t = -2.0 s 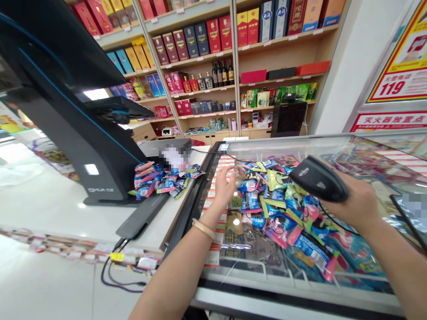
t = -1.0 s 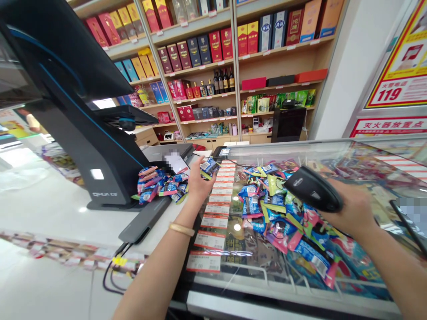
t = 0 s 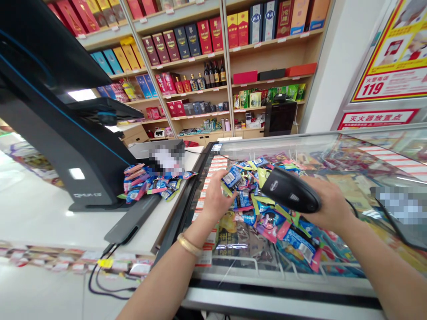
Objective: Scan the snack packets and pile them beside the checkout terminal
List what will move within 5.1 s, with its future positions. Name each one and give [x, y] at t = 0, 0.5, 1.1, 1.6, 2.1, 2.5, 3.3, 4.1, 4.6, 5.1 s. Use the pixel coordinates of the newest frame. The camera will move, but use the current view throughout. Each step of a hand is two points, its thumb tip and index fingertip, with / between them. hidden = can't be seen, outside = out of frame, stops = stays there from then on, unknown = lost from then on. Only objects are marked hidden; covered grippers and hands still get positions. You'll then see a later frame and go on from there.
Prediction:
black handheld barcode scanner: [290, 191] [308, 169] [305, 174] [303, 178] [301, 185] [288, 199] [318, 168] [312, 171] [305, 178] [303, 184]
blue and green snack packet: [231, 179] [255, 167] hidden hidden hidden hidden hidden hidden hidden hidden
blue and green snack packet: hidden hidden hidden hidden [197, 172] [215, 180] [256, 168] hidden hidden hidden
blue and green snack packet: hidden hidden hidden hidden hidden hidden hidden [173, 176] [183, 171] [193, 166]
left hand: [231, 188]/[229, 173] [259, 168]/[255, 160] [195, 175]/[194, 167] [186, 175]/[187, 174] [202, 169]/[205, 165] [220, 173]/[232, 167] [253, 157]/[249, 155] [207, 166]/[205, 159] [181, 180]/[176, 175] [197, 173]/[193, 160]
right hand: [294, 199]/[287, 189] [307, 180]/[310, 176] [304, 183]/[309, 182] [303, 186]/[303, 181] [302, 191]/[298, 184] [292, 204]/[284, 194] [313, 177]/[317, 169] [308, 181]/[312, 171] [305, 185]/[306, 184] [302, 191]/[301, 185]

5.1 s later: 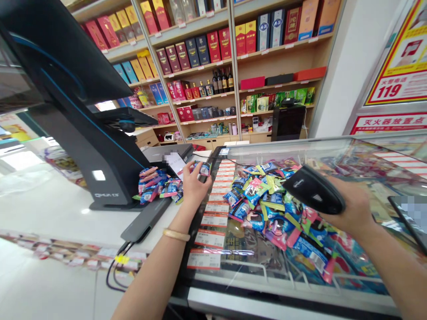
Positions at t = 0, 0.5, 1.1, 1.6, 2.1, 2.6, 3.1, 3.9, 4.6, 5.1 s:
black handheld barcode scanner: [314, 190] [298, 205] [298, 201] [321, 175] [318, 178] [312, 185] [311, 188] [294, 199] [317, 177] [318, 178]
blue and green snack packet: [204, 170] [249, 191] [245, 192] [270, 171] hidden hidden hidden hidden hidden hidden
blue and pink snack packet: hidden hidden hidden hidden hidden hidden [185, 181] [240, 185] [254, 172] hidden
left hand: [207, 176]/[203, 164] [247, 199]/[254, 183] [243, 199]/[250, 183] [267, 175]/[266, 164] [215, 182]/[213, 168] [180, 190]/[173, 186] [185, 186]/[184, 176] [239, 190]/[237, 178] [255, 177]/[256, 166] [237, 178]/[234, 166]
right hand: [313, 198]/[312, 191] [302, 211]/[294, 200] [303, 208]/[296, 198] [321, 185]/[324, 182] [318, 187]/[321, 180] [311, 194]/[312, 179] [312, 196]/[310, 189] [301, 208]/[294, 201] [317, 187]/[318, 178] [317, 187]/[319, 177]

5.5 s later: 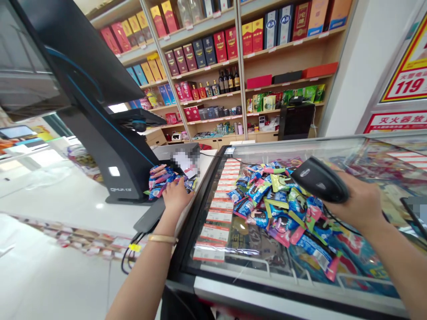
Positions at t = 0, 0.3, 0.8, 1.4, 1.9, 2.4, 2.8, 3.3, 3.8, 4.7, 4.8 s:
black handheld barcode scanner: [320, 180] [316, 184] [316, 190] [298, 203] [309, 189] [325, 174] [323, 177] [318, 185] [315, 187] [302, 200] [300, 201]
blue and green snack packet: [189, 185] [188, 187] [231, 172] [245, 180] [245, 177] [279, 171] hidden hidden hidden hidden hidden
blue and pink snack packet: hidden hidden hidden hidden hidden [158, 169] [158, 169] [158, 167] [157, 165] [240, 177] [240, 178]
left hand: [191, 191]/[184, 179] [188, 194]/[184, 185] [235, 180]/[230, 165] [244, 190]/[246, 170] [250, 186]/[243, 170] [286, 179]/[278, 164] [240, 175]/[237, 163] [168, 167]/[159, 163] [151, 162]/[154, 160] [243, 187]/[234, 169] [244, 189]/[235, 170]
right hand: [319, 188]/[321, 179] [318, 192]/[317, 183] [318, 197]/[313, 187] [306, 208]/[299, 200] [315, 197]/[308, 188] [326, 183]/[330, 181] [322, 186]/[324, 178] [319, 191]/[321, 186] [316, 193]/[317, 188] [309, 205]/[299, 195] [306, 207]/[297, 197]

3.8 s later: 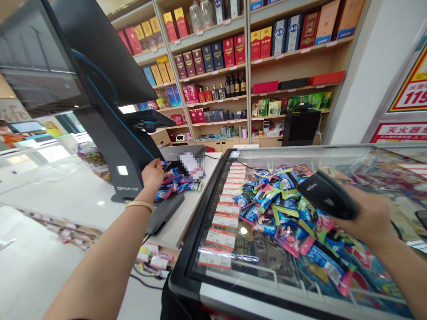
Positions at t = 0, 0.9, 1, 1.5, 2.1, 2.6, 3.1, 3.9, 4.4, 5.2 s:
black handheld barcode scanner: [327, 196] [314, 208] [311, 209] [310, 211] [328, 192] [325, 198] [322, 201] [306, 209] [317, 199] [328, 194]
blue and pink snack packet: [165, 165] [250, 182] [250, 183] [254, 187] [250, 192] hidden hidden hidden hidden hidden
blue and pink snack packet: hidden hidden hidden hidden hidden hidden [169, 166] [247, 182] [246, 182] hidden
left hand: [159, 162]/[162, 160] [251, 192]/[243, 174] [252, 193]/[244, 175] [256, 198]/[250, 180] [256, 196]/[254, 186] [179, 173]/[170, 165] [168, 165]/[173, 164] [236, 179]/[239, 170] [236, 182]/[241, 171] [201, 177]/[199, 165]
right hand: [328, 201]/[329, 197] [321, 214]/[311, 203] [318, 215]/[308, 205] [314, 219]/[305, 210] [328, 202]/[326, 190] [326, 205]/[324, 196] [323, 207]/[321, 196] [313, 215]/[305, 208] [320, 209]/[314, 198] [329, 202]/[328, 190]

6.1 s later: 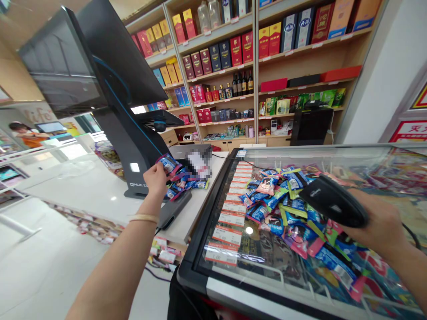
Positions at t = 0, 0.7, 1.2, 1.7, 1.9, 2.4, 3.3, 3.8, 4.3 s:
black handheld barcode scanner: [333, 202] [313, 224] [307, 225] [338, 194] [344, 190] [342, 193] [330, 202] [330, 203] [317, 216]
blue and pink snack packet: [169, 165] [251, 189] [252, 192] hidden hidden hidden hidden hidden hidden
blue and pink snack packet: hidden hidden hidden hidden hidden hidden [174, 166] [239, 174] [254, 187]
left hand: [162, 163]/[167, 167] [243, 178]/[246, 170] [245, 180]/[248, 170] unknown
right hand: [333, 208]/[332, 196] [320, 228]/[308, 215] [318, 231]/[306, 220] [339, 203]/[335, 192] [345, 198]/[343, 187] [344, 202]/[343, 190] [331, 209]/[330, 197] [333, 210]/[327, 199] [321, 223]/[312, 216]

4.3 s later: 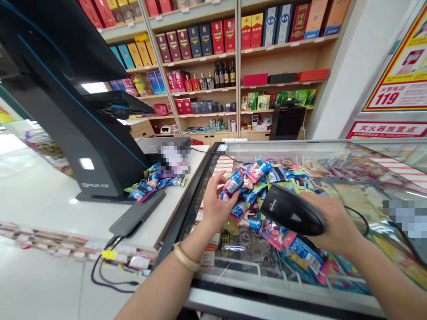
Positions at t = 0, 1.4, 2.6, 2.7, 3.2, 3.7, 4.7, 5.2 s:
black handheld barcode scanner: [292, 211] [313, 175] [306, 192] [306, 192] [303, 196] [297, 206] [282, 218] [329, 173]
blue and pink snack packet: [233, 184] [266, 171] [257, 178] [257, 178] [257, 178] [257, 178] [257, 178] hidden
blue and pink snack packet: [139, 194] [139, 194] [145, 190] [143, 191] [191, 175] [237, 187] [240, 191] [282, 187]
left hand: [237, 192]/[226, 172] [266, 183]/[261, 167] [153, 193]/[143, 183] [151, 193]/[142, 183] [182, 166]/[198, 165] [245, 195]/[233, 171] [240, 200]/[241, 180] [284, 196]/[285, 174]
right hand: [296, 217]/[288, 210] [313, 187]/[316, 177] [307, 200]/[303, 188] [307, 200]/[303, 187] [303, 205]/[299, 193] [301, 211]/[293, 198] [293, 219]/[283, 210] [326, 184]/[330, 179]

